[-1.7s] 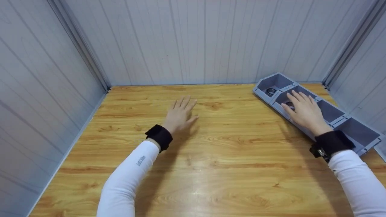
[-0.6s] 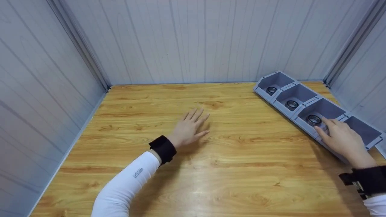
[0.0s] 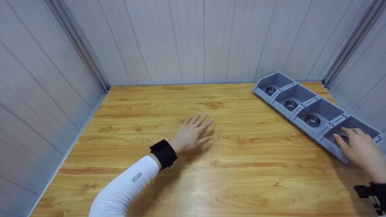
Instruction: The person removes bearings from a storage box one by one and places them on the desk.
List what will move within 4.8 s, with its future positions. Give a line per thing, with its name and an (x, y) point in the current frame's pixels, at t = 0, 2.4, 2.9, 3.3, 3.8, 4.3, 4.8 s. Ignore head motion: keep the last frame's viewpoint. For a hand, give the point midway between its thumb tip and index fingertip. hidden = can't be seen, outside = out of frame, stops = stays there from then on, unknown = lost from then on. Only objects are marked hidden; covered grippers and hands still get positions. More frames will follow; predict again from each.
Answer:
right hand: (340, 132) (364, 145) unknown

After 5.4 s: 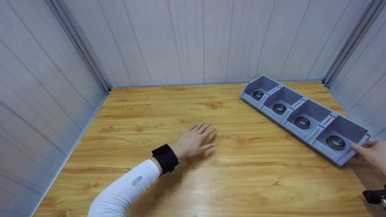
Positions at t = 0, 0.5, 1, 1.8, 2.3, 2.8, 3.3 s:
black and silver ring bearing: (335, 142) (334, 140) (332, 136) (330, 132) (332, 131) (331, 129) (332, 126)

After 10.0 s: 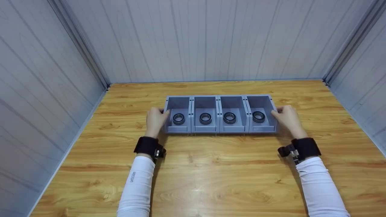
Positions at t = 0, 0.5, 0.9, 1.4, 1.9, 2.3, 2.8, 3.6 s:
right hand: (271, 110) (271, 110) (270, 111) (269, 108) (258, 110) (254, 111) (253, 112) (251, 114)

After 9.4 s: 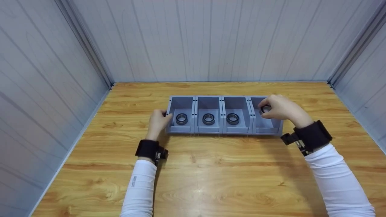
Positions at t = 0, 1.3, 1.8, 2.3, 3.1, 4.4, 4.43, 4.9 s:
black and silver ring bearing: hidden (272, 121) (273, 127) (274, 133) (272, 143) (274, 158) stops

